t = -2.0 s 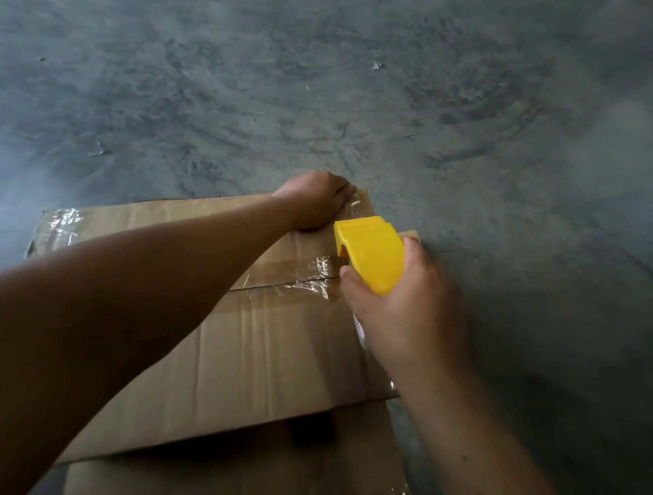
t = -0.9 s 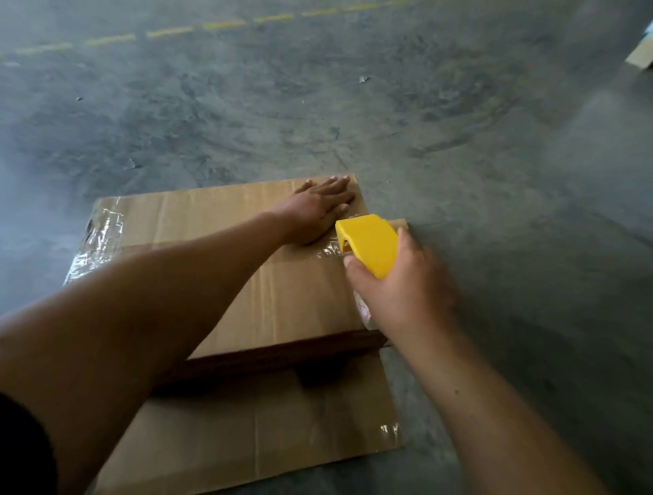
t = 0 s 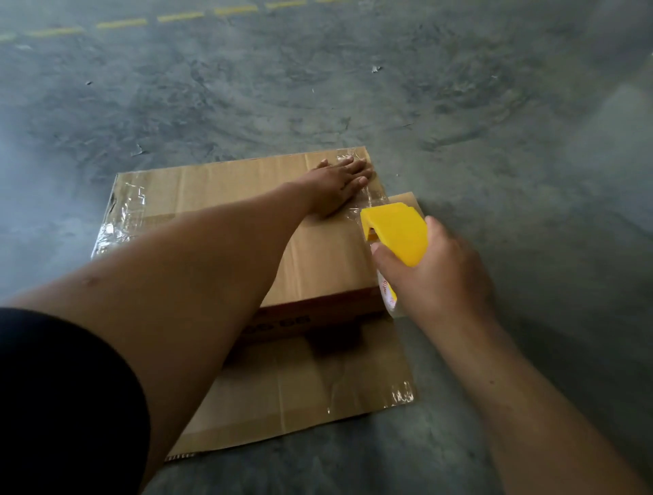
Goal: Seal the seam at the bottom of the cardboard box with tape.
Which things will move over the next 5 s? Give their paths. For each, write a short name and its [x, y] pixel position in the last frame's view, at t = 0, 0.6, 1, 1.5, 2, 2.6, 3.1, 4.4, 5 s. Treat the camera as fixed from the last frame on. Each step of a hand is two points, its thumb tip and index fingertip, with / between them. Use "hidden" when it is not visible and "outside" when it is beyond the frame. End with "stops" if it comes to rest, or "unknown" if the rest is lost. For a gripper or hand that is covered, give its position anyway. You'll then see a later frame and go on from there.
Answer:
yellow tape dispenser: [398, 238] [413, 297] [421, 318] [420, 359] [415, 340] [414, 355] [395, 304] [147, 291] [63, 216]
left hand: [362, 181]/[368, 169] [381, 216]/[387, 196] [398, 244]/[406, 221] [401, 278]/[407, 221] [413, 280]/[401, 227] [404, 291]/[398, 217] [353, 211]/[347, 232] [148, 255]/[158, 254] [141, 167]/[149, 170]
right hand: [376, 239]/[420, 222] [389, 311]/[443, 266] [398, 332]/[452, 289] [397, 378]/[451, 330] [395, 354]/[434, 319] [399, 360]/[436, 331] [370, 333]/[418, 264] [104, 331]/[174, 241] [8, 236]/[106, 184]

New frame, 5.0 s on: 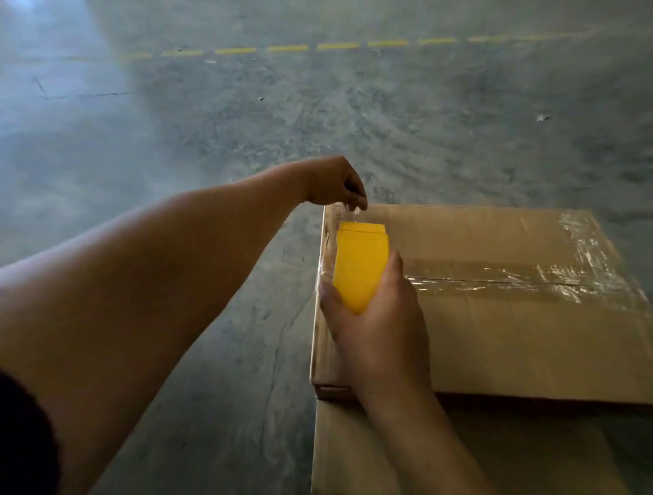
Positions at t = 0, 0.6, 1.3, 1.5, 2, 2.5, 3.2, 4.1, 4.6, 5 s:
yellow tape dispenser: [360, 265] [353, 247] [375, 316] [375, 318] [421, 295] [446, 327] [476, 417] outside [496, 438] [522, 446]
left hand: [363, 205]/[365, 207] [350, 198]/[349, 199] [354, 239]/[351, 233] [358, 240]/[359, 231] [397, 235]/[398, 236] [413, 240]/[405, 255] [435, 265]/[409, 239] [446, 313]/[442, 265] [455, 324]/[461, 287] [467, 295]/[467, 262]
right hand: [322, 280]/[393, 237] [321, 256]/[382, 219] [345, 330]/[401, 281] [345, 331]/[396, 290] [399, 301]/[433, 285] [420, 337]/[464, 305] [446, 445]/[509, 370] outside/[543, 450] [465, 463]/[526, 388] [494, 476]/[556, 400]

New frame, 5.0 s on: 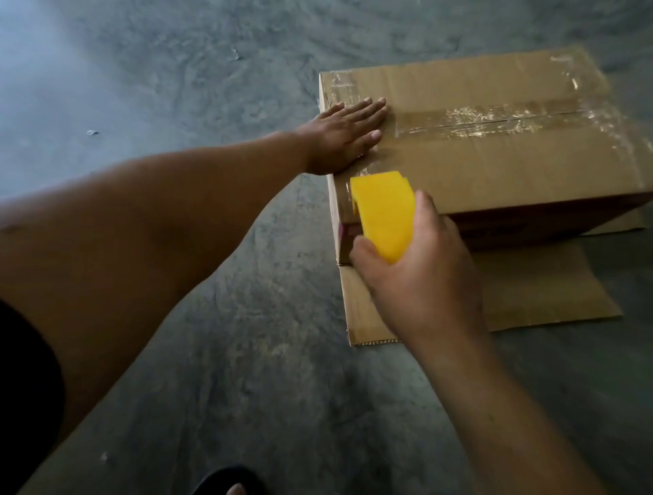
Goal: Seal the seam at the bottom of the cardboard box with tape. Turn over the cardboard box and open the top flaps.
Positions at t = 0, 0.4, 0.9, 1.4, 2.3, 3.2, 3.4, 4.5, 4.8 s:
yellow tape dispenser: [387, 215] [388, 278] [398, 312] [389, 290] [389, 282] outside outside outside outside
left hand: [376, 135]/[381, 108] [382, 149]/[383, 110] [386, 155]/[384, 111] [402, 185]/[403, 137] [389, 236]/[409, 167] [524, 198]/[517, 135] [603, 191]/[594, 129] [594, 199]/[596, 143] [500, 147]/[481, 94]
right hand: [357, 234]/[420, 181] [350, 304]/[422, 239] [368, 340]/[431, 275] [361, 314]/[415, 262] [371, 281]/[399, 255] [646, 214]/outside outside [652, 244]/outside [626, 119]/[640, 86]

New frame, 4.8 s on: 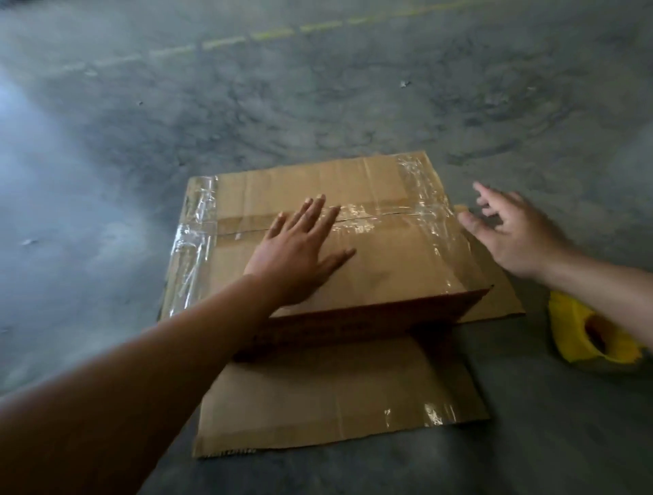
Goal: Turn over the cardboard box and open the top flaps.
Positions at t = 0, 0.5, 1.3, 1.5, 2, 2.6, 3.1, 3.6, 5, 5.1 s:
brown cardboard box: [321, 250] [321, 250] [290, 298] [266, 260] [210, 137] [253, 237] [261, 237] [256, 235] [240, 243] [232, 227]
left hand: [349, 247]/[336, 199] [234, 235]/[212, 203] [191, 259]/[174, 210] [151, 215]/[119, 151] [72, 177]/outside [155, 344]/[49, 277] [60, 203]/[31, 150] [111, 211]/[97, 162] [77, 286]/[64, 164] [61, 278]/[44, 150]
right hand: [460, 214]/[475, 182] [379, 211]/[396, 173] [357, 242]/[378, 194] [351, 192]/[381, 122] [344, 151]/outside [361, 317]/[399, 242] [373, 149]/[403, 103] [348, 177]/[372, 137] [346, 240]/[370, 138] [339, 227]/[369, 122]

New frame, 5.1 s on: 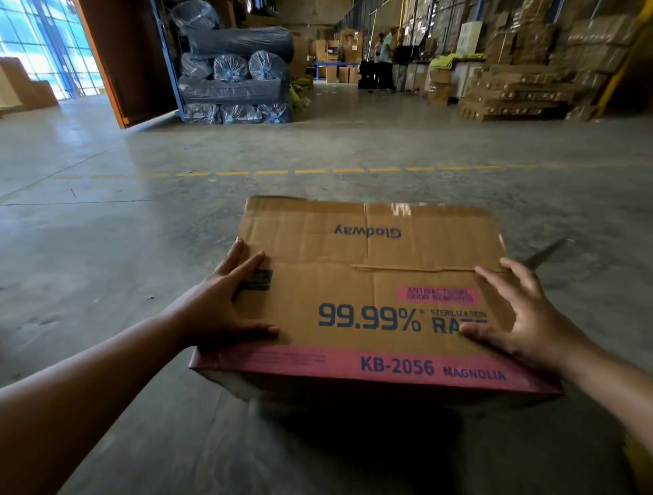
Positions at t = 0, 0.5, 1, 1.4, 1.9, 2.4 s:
brown cardboard box: [375, 316] [378, 249] [367, 333] [366, 340] [362, 331] [362, 328]
left hand: [274, 331]/[264, 248] [288, 296]/[243, 207] [289, 391]/[262, 322] [281, 420]/[256, 357] [284, 424]/[262, 357] [306, 415]/[260, 363]
right hand: [466, 330]/[475, 263] [450, 295]/[501, 219] [428, 374]/[469, 325] [428, 412]/[464, 357] [424, 413]/[455, 357] [404, 412]/[444, 373]

